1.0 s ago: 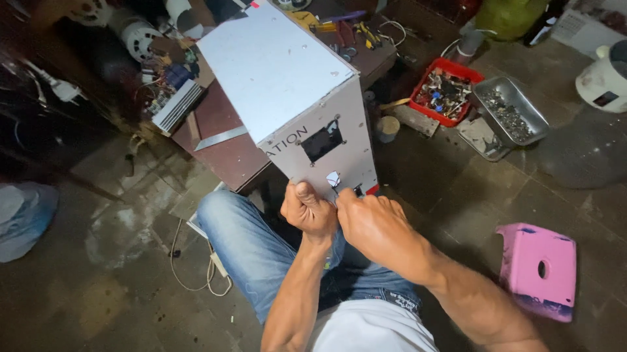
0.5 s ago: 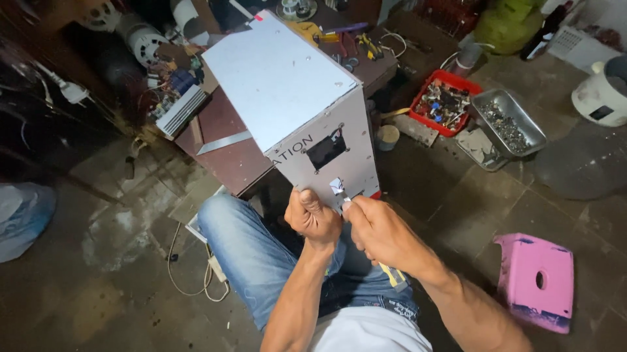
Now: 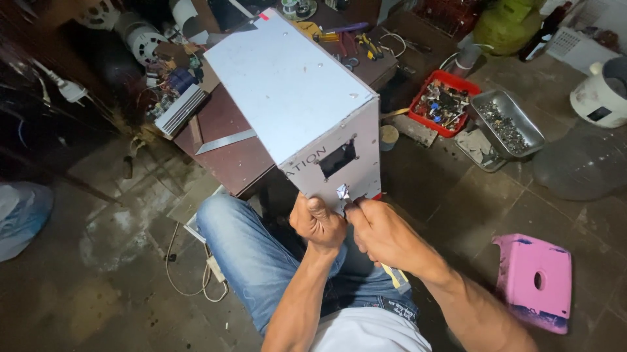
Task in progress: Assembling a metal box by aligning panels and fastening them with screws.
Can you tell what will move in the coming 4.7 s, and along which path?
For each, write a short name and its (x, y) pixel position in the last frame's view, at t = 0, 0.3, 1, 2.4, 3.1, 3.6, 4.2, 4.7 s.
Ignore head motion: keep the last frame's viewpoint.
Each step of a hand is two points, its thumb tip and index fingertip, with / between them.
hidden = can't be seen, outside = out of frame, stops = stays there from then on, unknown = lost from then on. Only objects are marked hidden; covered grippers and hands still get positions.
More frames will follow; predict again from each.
white metal box with red lettering: (304, 112) (315, 112) (297, 109) (372, 109) (375, 107) (376, 109) (375, 108) (389, 105)
yellow utility knife: (379, 249) (386, 257) (383, 247) (452, 171) (450, 172) (450, 172) (448, 170) (454, 171)
left hand: (308, 202)/(325, 212) (319, 212)/(333, 217) (301, 191)/(318, 204) (411, 170)/(412, 162) (394, 157)/(399, 164) (415, 163)/(417, 162) (413, 156)/(416, 154) (315, 201)/(289, 210)
right hand: (347, 209)/(350, 237) (361, 239)/(362, 232) (354, 227)/(349, 225) (443, 153)/(465, 81) (453, 146)/(464, 95) (451, 149)/(462, 97) (449, 149)/(458, 93) (469, 140)/(476, 104)

